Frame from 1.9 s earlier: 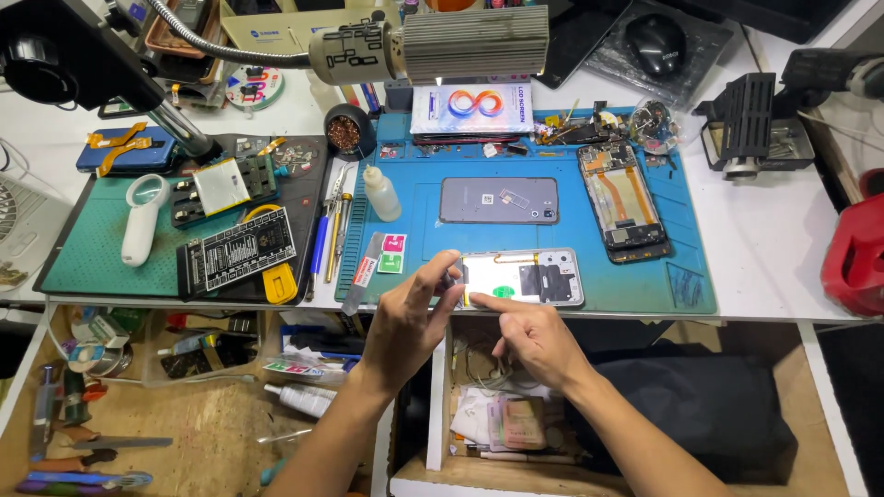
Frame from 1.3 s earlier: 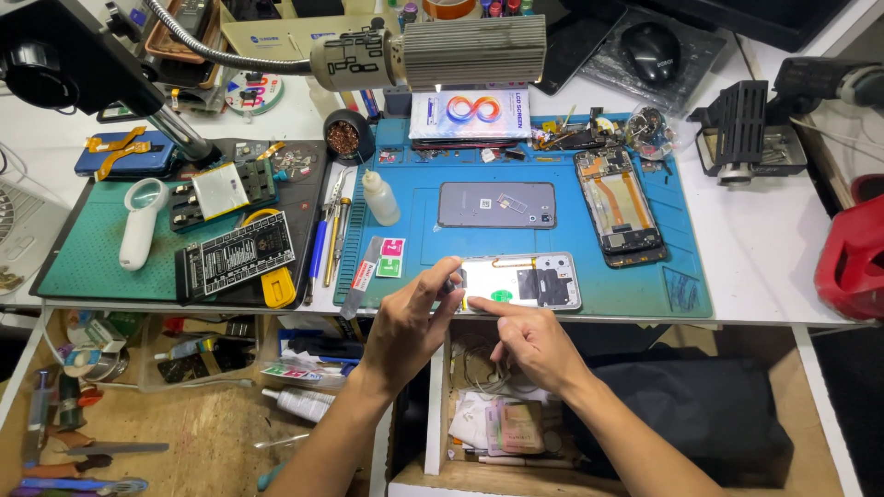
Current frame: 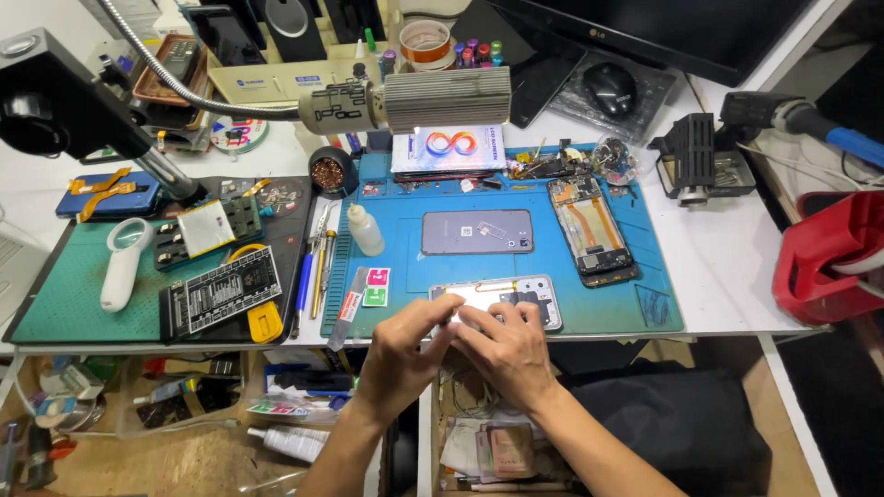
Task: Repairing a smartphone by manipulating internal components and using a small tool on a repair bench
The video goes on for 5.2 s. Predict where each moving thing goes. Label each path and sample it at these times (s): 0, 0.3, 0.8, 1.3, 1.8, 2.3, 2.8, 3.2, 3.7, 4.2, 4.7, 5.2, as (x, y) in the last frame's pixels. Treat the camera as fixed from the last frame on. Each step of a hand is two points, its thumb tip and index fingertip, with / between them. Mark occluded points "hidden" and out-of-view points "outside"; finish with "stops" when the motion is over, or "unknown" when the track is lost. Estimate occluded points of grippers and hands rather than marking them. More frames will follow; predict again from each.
grey precision screwdriver: (438, 307) (442, 305) (447, 310) (452, 315) (457, 320) (435, 301) (448, 299) (448, 301) (446, 301) (450, 299) (391, 255) (395, 240)
left hand: (455, 325)/(462, 303) (454, 315)/(445, 292) (460, 314)/(463, 300) (447, 325)/(463, 302) (469, 325)/(468, 298) (458, 310)/(443, 283) (454, 309)/(452, 285) (458, 308)/(449, 284) (445, 319)/(451, 285) (453, 311)/(453, 285) (417, 265)/(396, 242) (414, 243)/(395, 230)
right hand: (454, 334)/(459, 329) (450, 333)/(459, 330) (460, 348)/(460, 341) (448, 372)/(441, 335) (446, 374)/(437, 338) (445, 371)/(437, 331) (446, 370)/(438, 328) (445, 370)/(437, 331) (445, 372)/(435, 326) (445, 372)/(436, 328) (447, 378)/(435, 332) (449, 382)/(432, 333)

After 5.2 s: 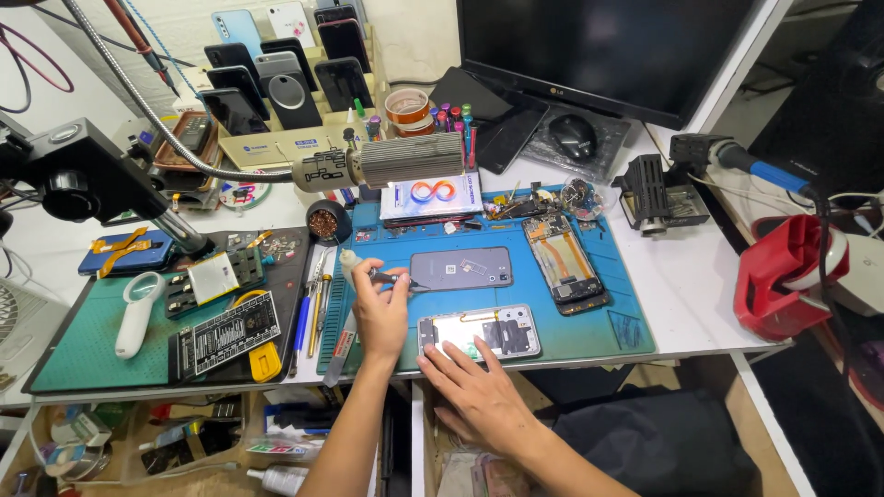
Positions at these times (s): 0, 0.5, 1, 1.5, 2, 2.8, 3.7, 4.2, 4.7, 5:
grey precision screwdriver: (384, 277) (378, 357) (396, 365) (366, 380) (410, 394) (411, 394) (371, 339) (410, 328) (420, 322) (414, 320)
left hand: (402, 279)/(383, 269) (388, 352)/(361, 344) (401, 362)/(374, 351) (379, 382)/(341, 377) (423, 404)/(387, 392) (426, 404)/(392, 392) (394, 344)/(369, 323) (422, 330)/(411, 306) (429, 331)/(428, 304) (438, 318)/(424, 291)
right hand: (439, 410)/(420, 362) (451, 374)/(451, 348) (451, 374)/(449, 368) (450, 370)/(448, 395) (456, 365)/(461, 398) (458, 362)/(462, 397) (468, 374)/(459, 391) (465, 380)/(435, 359) (462, 382)/(455, 387) (461, 384)/(477, 400)

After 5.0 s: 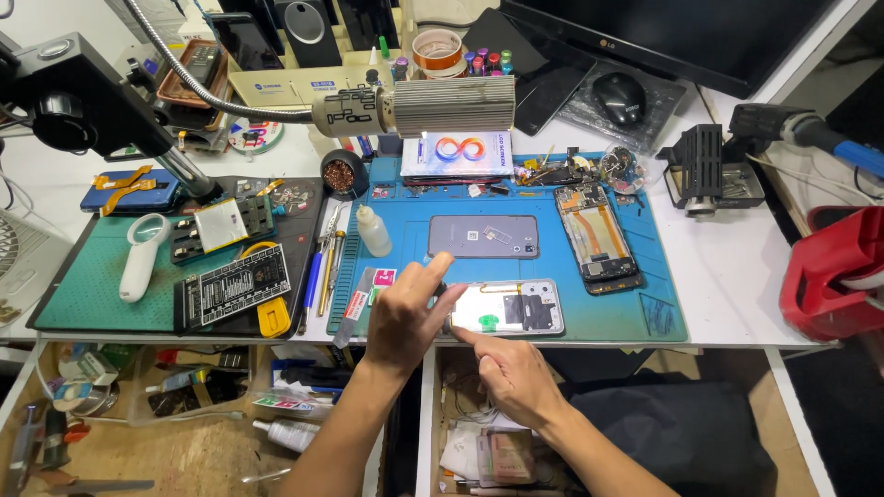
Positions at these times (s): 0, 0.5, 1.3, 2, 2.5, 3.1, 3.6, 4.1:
grey precision screwdriver: (438, 291) (449, 304) (442, 298) (448, 321) (447, 289) (442, 286) (444, 286) hidden
left hand: (464, 292)/(452, 261) (443, 312)/(470, 282) (455, 307)/(472, 274) (459, 316)/(482, 288) (466, 297)/(460, 264) (463, 284)/(452, 255) (463, 282)/(452, 256) (463, 301)/(470, 269)
right hand: (483, 362)/(498, 380) (484, 362)/(467, 348) (486, 361)/(469, 365) (489, 361)/(453, 333) (487, 362)/(503, 379) (486, 365)/(500, 384) (487, 363)/(498, 384) (489, 363)/(503, 378)

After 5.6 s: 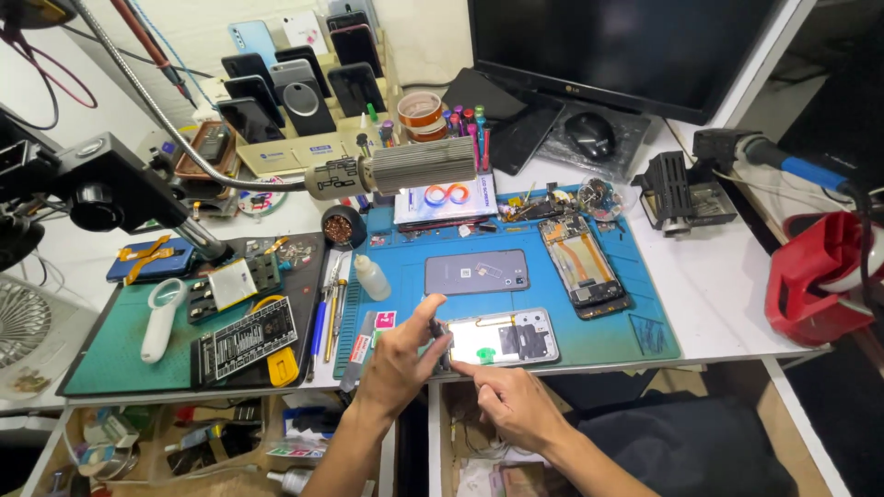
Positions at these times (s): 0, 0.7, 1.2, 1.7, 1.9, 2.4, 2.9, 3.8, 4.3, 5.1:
grey precision screwdriver: (437, 329) (388, 274) (404, 373) (411, 378) (403, 380) (339, 380) (412, 392) (413, 399) (413, 398) (415, 388)
left hand: (447, 336)/(443, 297) (402, 277)/(378, 261) (420, 382)/(384, 371) (427, 386)/(392, 372) (420, 389)/(383, 378) (362, 381)/(310, 375) (428, 401)/(387, 375) (430, 409)/(390, 385) (430, 409)/(390, 386) (430, 400)/(396, 372)
right hand: (484, 393)/(492, 410) (485, 393)/(497, 410) (485, 353)/(461, 370) (470, 367)/(471, 382) (473, 366)/(474, 391) (497, 350)/(497, 378) (472, 372)/(477, 401) stops

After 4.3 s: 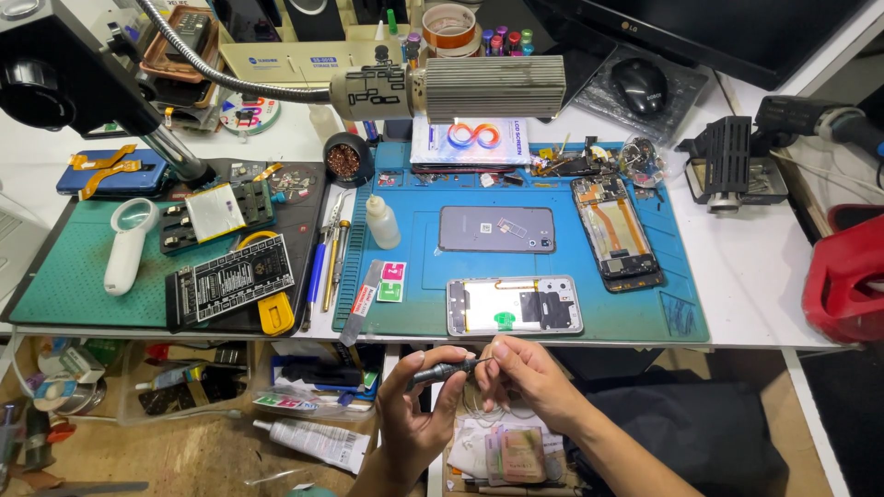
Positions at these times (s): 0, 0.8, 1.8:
grey precision screwdriver: (442, 371) (441, 359) (433, 333)
left hand: (456, 383)/(419, 358) (455, 373)/(423, 340) (445, 340)/(420, 310)
right hand: (494, 347)/(495, 376) (493, 347)/(497, 374) (504, 355)/(472, 313)

